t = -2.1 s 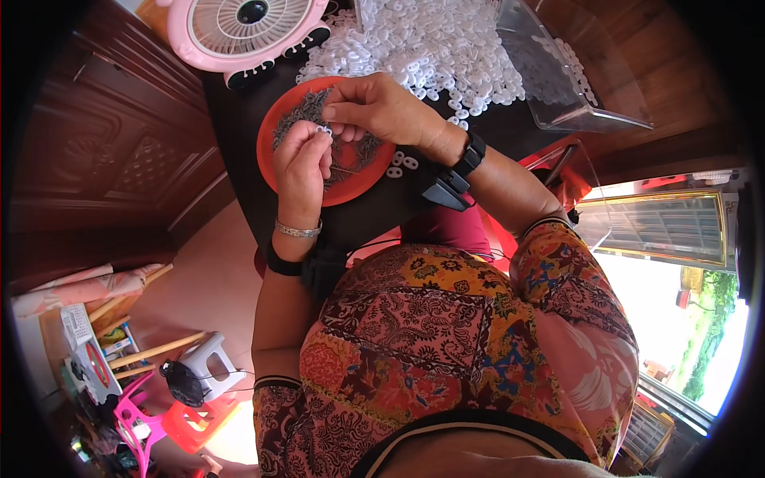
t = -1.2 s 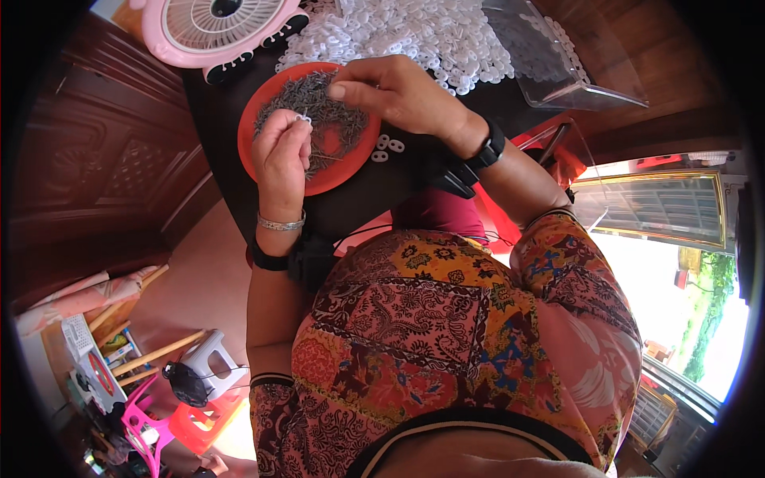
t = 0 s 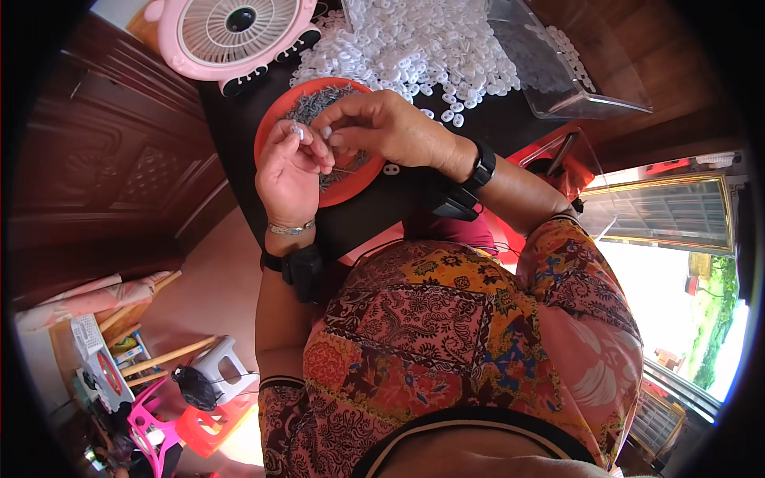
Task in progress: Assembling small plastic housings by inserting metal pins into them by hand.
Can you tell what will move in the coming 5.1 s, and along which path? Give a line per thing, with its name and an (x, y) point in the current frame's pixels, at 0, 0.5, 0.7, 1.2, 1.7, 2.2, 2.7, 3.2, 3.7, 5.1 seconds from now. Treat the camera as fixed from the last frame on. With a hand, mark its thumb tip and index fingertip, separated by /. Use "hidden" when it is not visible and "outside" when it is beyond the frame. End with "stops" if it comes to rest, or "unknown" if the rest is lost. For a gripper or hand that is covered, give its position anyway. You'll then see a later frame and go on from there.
white oval plastic housing half: (298, 131) (315, 133) (316, 134) (320, 135) (318, 137) hidden hidden hidden hidden hidden
white oval plastic housing half: (326, 133) (324, 112) (322, 120) (324, 121) (316, 129) (317, 136) (321, 139) hidden hidden hidden
left hand: (288, 134)/(303, 138) (313, 134)/(317, 141) (315, 135)/(317, 143) (318, 139)/(320, 146) (315, 138)/(321, 143) (304, 131)/(319, 136) (303, 132)/(321, 140) (304, 133)/(322, 147) (297, 129)/(318, 138) (304, 132)/(321, 140)
right hand: (332, 143)/(322, 137) (328, 107)/(318, 104) (328, 116)/(318, 115) (328, 116)/(318, 115) (326, 133)/(318, 126) (324, 152)/(312, 126) (319, 155)/(314, 134) (322, 150)/(321, 139) outside (434, 74)/(436, 72)

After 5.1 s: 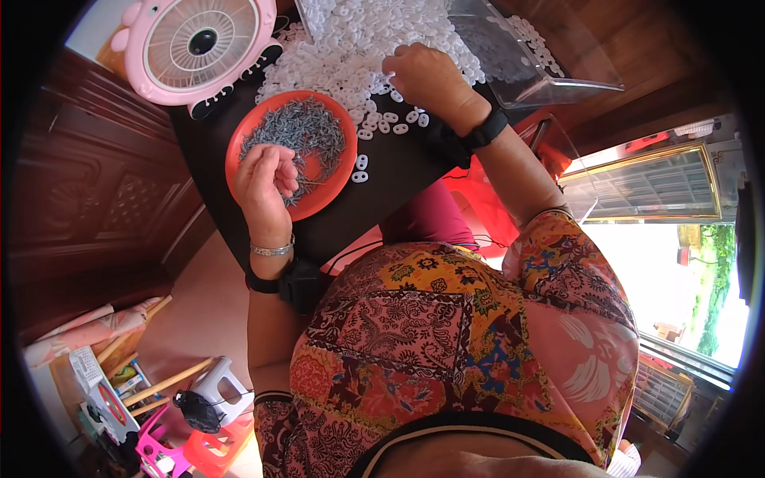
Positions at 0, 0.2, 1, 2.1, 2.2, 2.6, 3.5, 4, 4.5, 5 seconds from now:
white oval plastic housing half: hidden hidden hidden (275, 143) (266, 145) (263, 147) (279, 146) (287, 152) (302, 157) (282, 153)
left hand: (270, 149)/(288, 155) (271, 149)/(288, 155) (272, 148)/(290, 156) (270, 144)/(290, 149) (261, 146)/(280, 152) (256, 146)/(272, 156) (275, 147)/(290, 148) (281, 153)/(295, 157) (299, 159)/(307, 163) (272, 154)/(290, 159)
right hand: (397, 76)/(399, 74) (389, 83)/(390, 82) (397, 82)/(398, 80) (295, 144)/(292, 136) (310, 152)/(303, 147) (322, 161)/(318, 156) (305, 136)/(296, 131) (302, 147)/(296, 136) (303, 154)/(296, 147) (299, 152)/(299, 142)

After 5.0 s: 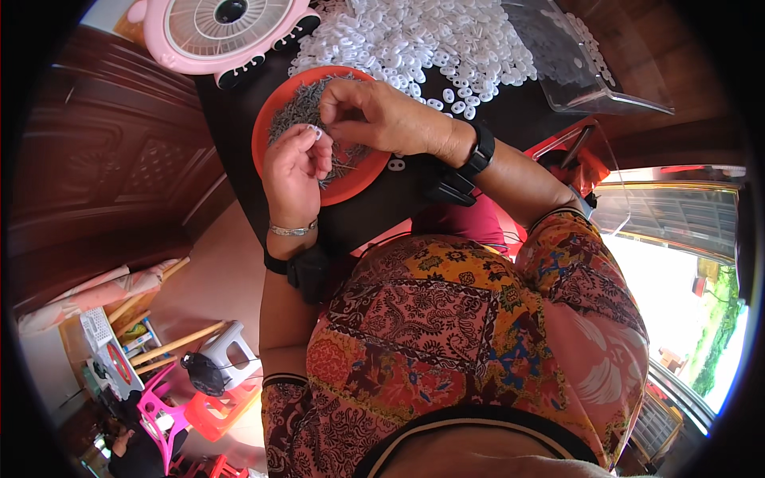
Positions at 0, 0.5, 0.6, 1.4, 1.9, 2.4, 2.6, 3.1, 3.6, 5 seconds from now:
white oval plastic housing half: (314, 130) (297, 130) (296, 129) (335, 133) (317, 129) (302, 129) (310, 131) (321, 135) (308, 125) (325, 130)
left hand: (304, 131)/(323, 138) (289, 131)/(306, 134) (293, 131)/(308, 134) (334, 136)/(340, 137) (309, 131)/(329, 135) (288, 132)/(309, 131) (298, 134)/(317, 134) (311, 136)/(329, 140) (303, 126)/(320, 129) (327, 130)/(336, 142)
right hand: (333, 131)/(334, 121) (336, 127)/(337, 115) (336, 125)/(335, 114) (335, 119)/(336, 109) (333, 126)/(334, 115) (329, 118)/(336, 116) (320, 122)/(338, 138) (326, 129)/(344, 143) (332, 112)/(328, 112) (325, 118)/(329, 126)

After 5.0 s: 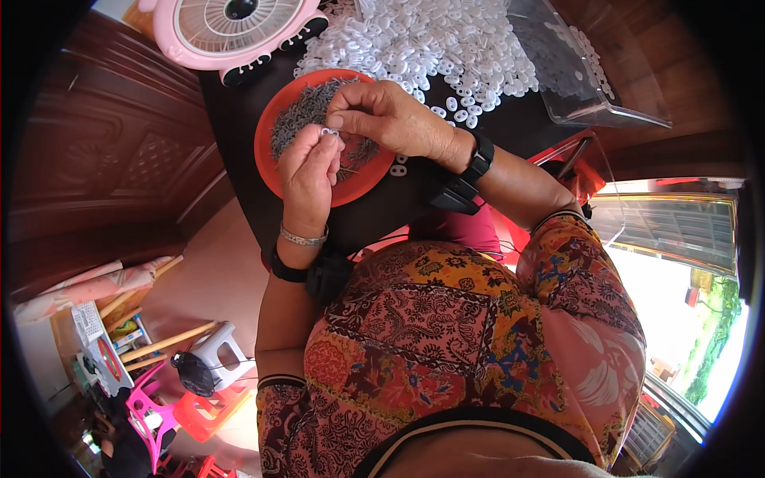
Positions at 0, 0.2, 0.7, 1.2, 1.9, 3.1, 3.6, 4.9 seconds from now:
white oval plastic housing half: (330, 133) (331, 133) (315, 130) (319, 128) (296, 129) (313, 130) (313, 130) hidden
left hand: (331, 133)/(340, 146) (333, 134)/(341, 147) (317, 131)/(328, 144) (318, 129)/(329, 143) (288, 130)/(311, 136) (310, 131)/(323, 146) (309, 131)/(324, 143) (295, 128)/(313, 130)
right hand: (331, 121)/(334, 129) (333, 125)/(336, 131) (407, 60)/(403, 52) (408, 85)/(402, 74) (315, 116)/(305, 112) (326, 115)/(301, 106) (324, 124)/(303, 116) (317, 152)/(302, 125)

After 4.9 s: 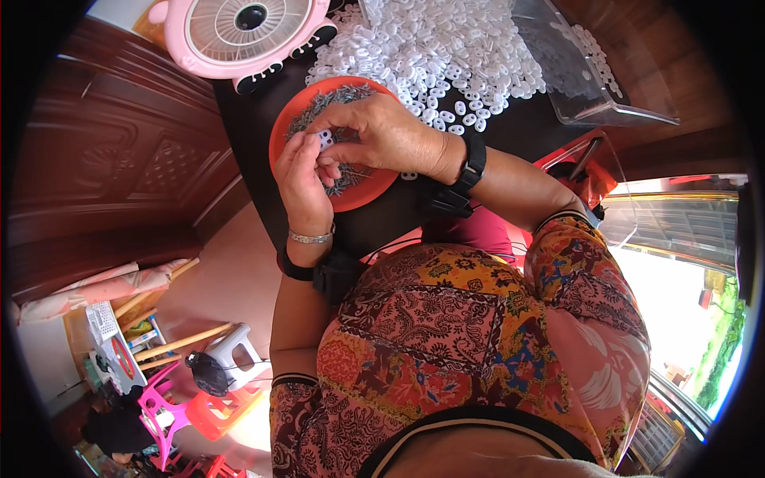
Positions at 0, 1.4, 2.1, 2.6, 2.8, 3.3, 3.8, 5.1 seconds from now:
white oval plastic housing half: (325, 139) (343, 85) hidden hidden hidden hidden hidden hidden
left hand: (307, 135)/(325, 136) (187, 308)/(183, 256) (208, 404)/(208, 375) (201, 452)/(199, 434) (199, 458)/(199, 443) (202, 477)/(203, 468) outside/(210, 458) (327, 117)/(340, 124)
right hand: (329, 158)/(314, 133) (345, 107)/(341, 80) (574, 7)/outside (515, 42)/(521, 25) (500, 57)/(504, 46) (479, 61)/(475, 59) (427, 78)/(423, 71) (344, 112)/(339, 113)

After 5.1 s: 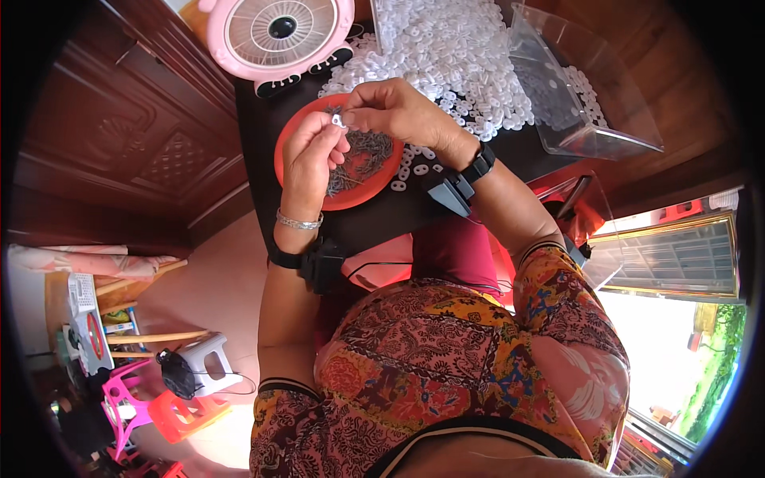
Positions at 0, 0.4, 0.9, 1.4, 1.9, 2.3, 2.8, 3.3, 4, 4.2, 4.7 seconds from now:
white oval plastic housing half: (338, 121) (332, 134) (322, 133) (311, 132) (315, 128) (324, 129) (329, 133) (337, 141) (345, 146) stops
left hand: (333, 122)/(343, 131) (326, 134)/(337, 144) (321, 130)/(333, 137) (303, 125)/(316, 137) (307, 126)/(324, 135) (317, 127)/(332, 138) (324, 132)/(333, 142) (333, 142)/(339, 156) (342, 147)/(342, 162) stops
right hand: (348, 121)/(344, 122) (337, 132)/(338, 126) (340, 142)/(325, 124) (371, 159)/(371, 155) (365, 153)/(362, 143) (349, 120)/(337, 115) (348, 128)/(338, 118) (355, 135)/(339, 120) (357, 143)/(345, 127) stops

